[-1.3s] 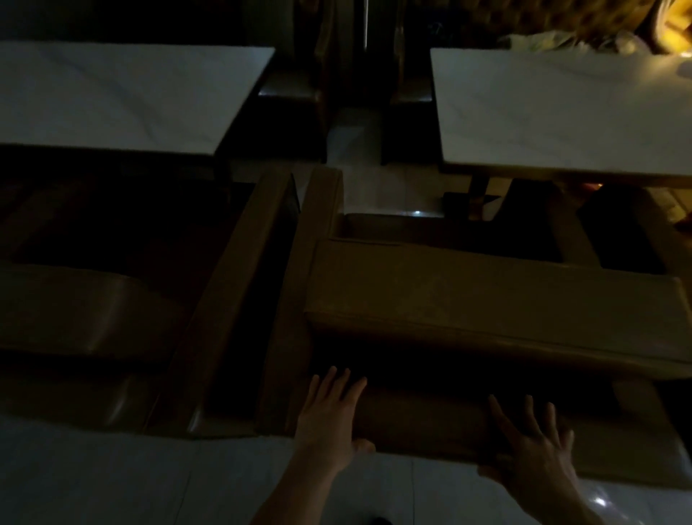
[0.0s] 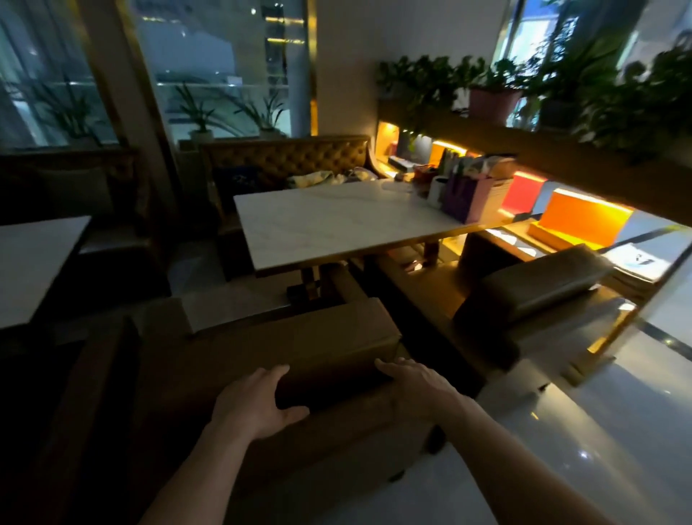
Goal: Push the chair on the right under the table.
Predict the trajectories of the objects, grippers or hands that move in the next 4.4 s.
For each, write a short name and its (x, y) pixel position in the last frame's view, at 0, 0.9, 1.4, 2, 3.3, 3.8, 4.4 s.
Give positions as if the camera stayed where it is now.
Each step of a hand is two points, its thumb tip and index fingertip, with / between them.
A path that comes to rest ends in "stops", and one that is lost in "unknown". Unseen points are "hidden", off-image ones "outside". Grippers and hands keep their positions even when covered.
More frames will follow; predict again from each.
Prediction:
brown leather armchair: (508, 308) (508, 308) (508, 308) (513, 299) (521, 322) (504, 307) (498, 301)
left hand: (312, 407)/(290, 361) (591, 349)/(555, 319) (599, 324)/(566, 305) (558, 333)/(531, 313) (562, 368)/(530, 354) (540, 349)/(510, 335) (533, 347)/(505, 331)
right hand: (375, 400)/(376, 357) (637, 355)/(631, 335) (635, 325)/(628, 311) (587, 321)/(573, 293) (594, 354)/(576, 337) (569, 337)/(555, 319) (567, 333)/(552, 313)

